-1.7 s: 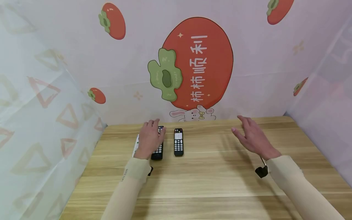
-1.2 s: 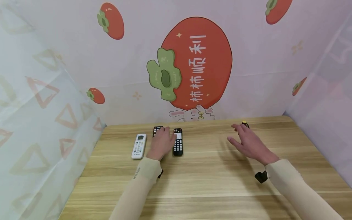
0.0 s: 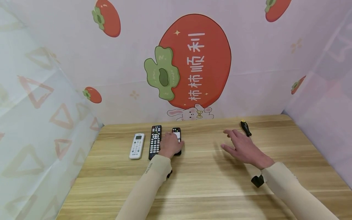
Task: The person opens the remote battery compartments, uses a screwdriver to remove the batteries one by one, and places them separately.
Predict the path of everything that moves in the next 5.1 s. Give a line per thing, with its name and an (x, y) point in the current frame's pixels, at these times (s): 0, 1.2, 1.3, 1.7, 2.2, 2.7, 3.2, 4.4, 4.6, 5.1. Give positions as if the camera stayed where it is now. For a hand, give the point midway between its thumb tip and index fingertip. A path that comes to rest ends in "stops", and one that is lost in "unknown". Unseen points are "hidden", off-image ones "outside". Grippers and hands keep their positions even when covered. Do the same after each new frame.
small black remote control: (177, 141) (188, 145) (190, 148) (196, 155) (199, 159) (197, 159) (197, 159) (196, 159) (197, 157) (198, 154)
left hand: (175, 140) (186, 147) (188, 149) (195, 157) (197, 161) (196, 160) (187, 156) (166, 142) stops
right hand: (221, 139) (218, 142) (218, 142) (216, 145) (215, 149) (210, 154) (204, 158) (203, 160) (204, 158) (205, 153)

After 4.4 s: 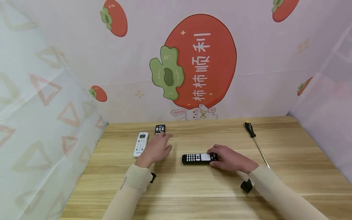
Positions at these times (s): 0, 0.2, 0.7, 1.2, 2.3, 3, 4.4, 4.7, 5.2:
small black remote control: (200, 159) (200, 157) (202, 153) (203, 151) stops
left hand: (170, 141) (170, 141) (171, 142) (172, 142) (174, 144) (174, 145) (199, 152) stops
right hand: (206, 160) (207, 158) (208, 153) (208, 148) (210, 152) (210, 152) (217, 155) (217, 155) (217, 152)

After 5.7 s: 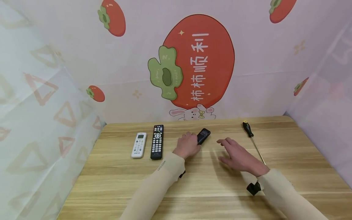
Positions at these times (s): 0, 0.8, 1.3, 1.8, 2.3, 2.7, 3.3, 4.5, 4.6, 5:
left hand: (195, 143) (203, 142) (205, 144) (205, 143) (200, 139) (202, 144) (200, 147) stops
right hand: (216, 150) (216, 148) (217, 148) (216, 149) (216, 150) (216, 150) (212, 149) (204, 148) stops

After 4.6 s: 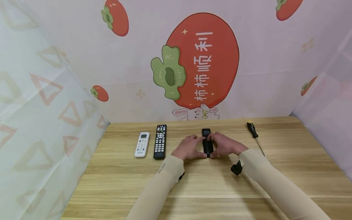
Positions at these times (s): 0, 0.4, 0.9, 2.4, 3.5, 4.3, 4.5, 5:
black battery cover: (208, 147) (208, 146) (208, 146) (208, 146) (216, 142) (225, 140) (227, 140) (232, 138)
right hand: (207, 149) (207, 149) (207, 149) (208, 143) (215, 139) (225, 137) (227, 136) (232, 134)

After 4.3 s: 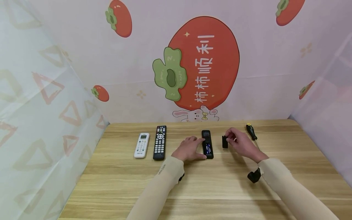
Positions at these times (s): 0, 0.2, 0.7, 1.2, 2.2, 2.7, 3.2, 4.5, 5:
black battery cover: (225, 142) (227, 141) (232, 140) (234, 136) stops
right hand: (224, 138) (226, 137) (232, 136) (235, 132) (233, 131) (234, 130) (240, 129) (249, 136) (250, 137)

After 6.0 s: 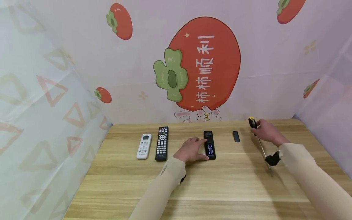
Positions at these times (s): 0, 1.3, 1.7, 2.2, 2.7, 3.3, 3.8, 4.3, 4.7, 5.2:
black and yellow screwdriver: (259, 138) (249, 125) (247, 123) (242, 124) (237, 128) (236, 129) (235, 128) (235, 127) (233, 125) (232, 124)
right hand: (252, 128) (252, 112) (252, 112) (246, 115) (239, 121) (238, 121) (238, 120) (237, 120) (236, 118) (235, 117)

